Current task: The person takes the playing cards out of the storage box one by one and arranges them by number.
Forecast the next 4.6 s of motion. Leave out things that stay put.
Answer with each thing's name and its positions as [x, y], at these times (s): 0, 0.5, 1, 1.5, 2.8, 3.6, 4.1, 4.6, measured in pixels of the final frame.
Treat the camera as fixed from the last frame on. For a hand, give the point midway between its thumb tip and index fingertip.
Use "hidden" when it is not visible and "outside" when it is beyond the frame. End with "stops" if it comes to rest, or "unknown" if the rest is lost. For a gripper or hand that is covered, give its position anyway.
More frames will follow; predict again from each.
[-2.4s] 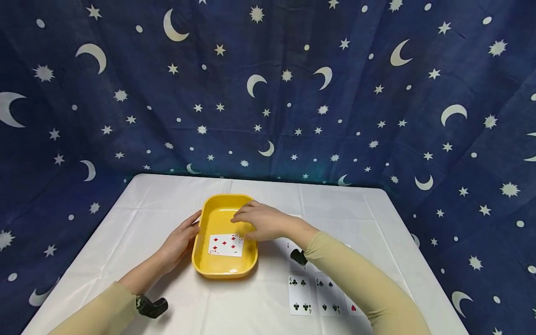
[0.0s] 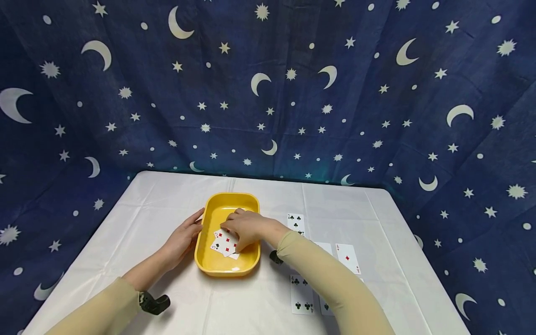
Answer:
five of diamonds playing card: [228, 241] [229, 241] [227, 238] [238, 227] [310, 214] [320, 224] stops
right hand: [229, 241] [233, 244] [229, 241] [240, 229] [312, 217] [322, 226] stops

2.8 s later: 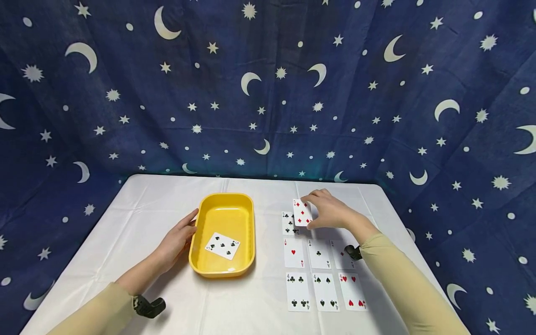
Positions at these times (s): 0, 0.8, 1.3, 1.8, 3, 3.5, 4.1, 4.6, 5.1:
five of diamonds playing card: [303, 212] [314, 221] [314, 223] [313, 224] hidden [312, 224] stops
right hand: [306, 214] [316, 224] [315, 225] [315, 226] [258, 219] [230, 239] [223, 244] [224, 247] [221, 253]

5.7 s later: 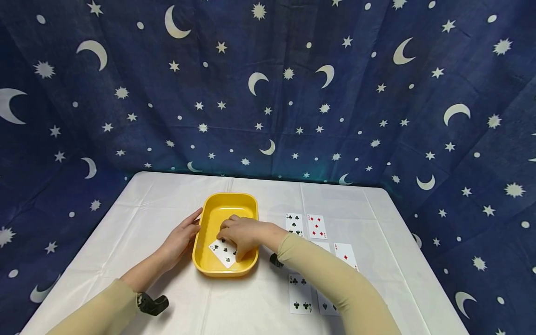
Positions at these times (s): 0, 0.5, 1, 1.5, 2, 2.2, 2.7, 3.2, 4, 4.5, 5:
five of spades playing card: [225, 251] [228, 251] [229, 253] [231, 254] [231, 254] [231, 254] [232, 238] [251, 220] [304, 213] [328, 216] [338, 220]
right hand: [227, 251] [231, 252] [233, 254] [236, 254] [235, 257] [235, 257] [235, 240] [254, 222] [307, 215] [332, 219] [343, 222]

